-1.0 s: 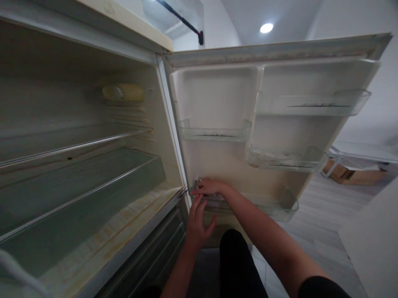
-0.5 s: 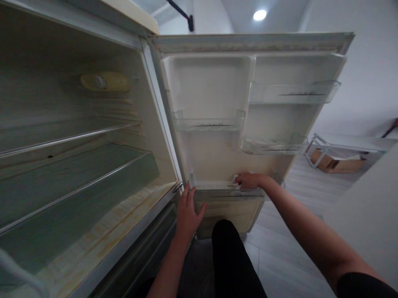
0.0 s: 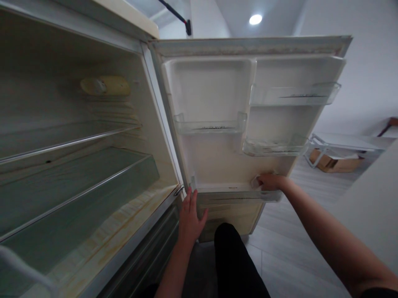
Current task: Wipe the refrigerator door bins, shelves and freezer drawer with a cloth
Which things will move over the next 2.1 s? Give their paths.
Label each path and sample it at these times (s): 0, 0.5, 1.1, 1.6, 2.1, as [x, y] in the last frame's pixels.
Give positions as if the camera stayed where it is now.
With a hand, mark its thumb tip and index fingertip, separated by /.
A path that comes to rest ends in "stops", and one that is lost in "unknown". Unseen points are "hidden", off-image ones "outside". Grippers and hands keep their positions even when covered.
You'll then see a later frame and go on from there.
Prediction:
white cleaning cloth: [256, 181] [220, 192] [191, 208] [250, 200] [292, 189]
left hand: [205, 209]/[196, 192] [194, 227]/[189, 213] [194, 223]/[193, 214] [205, 208]/[203, 192] [211, 204]/[206, 189]
right hand: [264, 190]/[260, 190] [219, 194]/[216, 191] [193, 199]/[191, 193] [259, 201]/[253, 192] [303, 196]/[306, 185]

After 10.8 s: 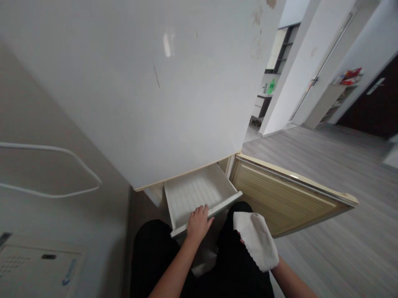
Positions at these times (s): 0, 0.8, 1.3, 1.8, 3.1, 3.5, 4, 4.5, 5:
white cleaning cloth: [256, 238] [206, 214] [184, 204] [190, 200] stops
left hand: [211, 216]/[208, 207] [199, 224]/[197, 215] [197, 226]/[198, 216] [198, 225]/[198, 223] [196, 224]/[196, 220] stops

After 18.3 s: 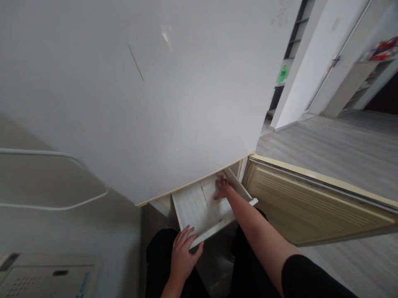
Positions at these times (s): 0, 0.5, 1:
white cleaning cloth: [216, 194] [196, 206] [201, 209]
right hand: [216, 201]/[218, 181] [196, 213]/[193, 187] [200, 214]/[196, 189]

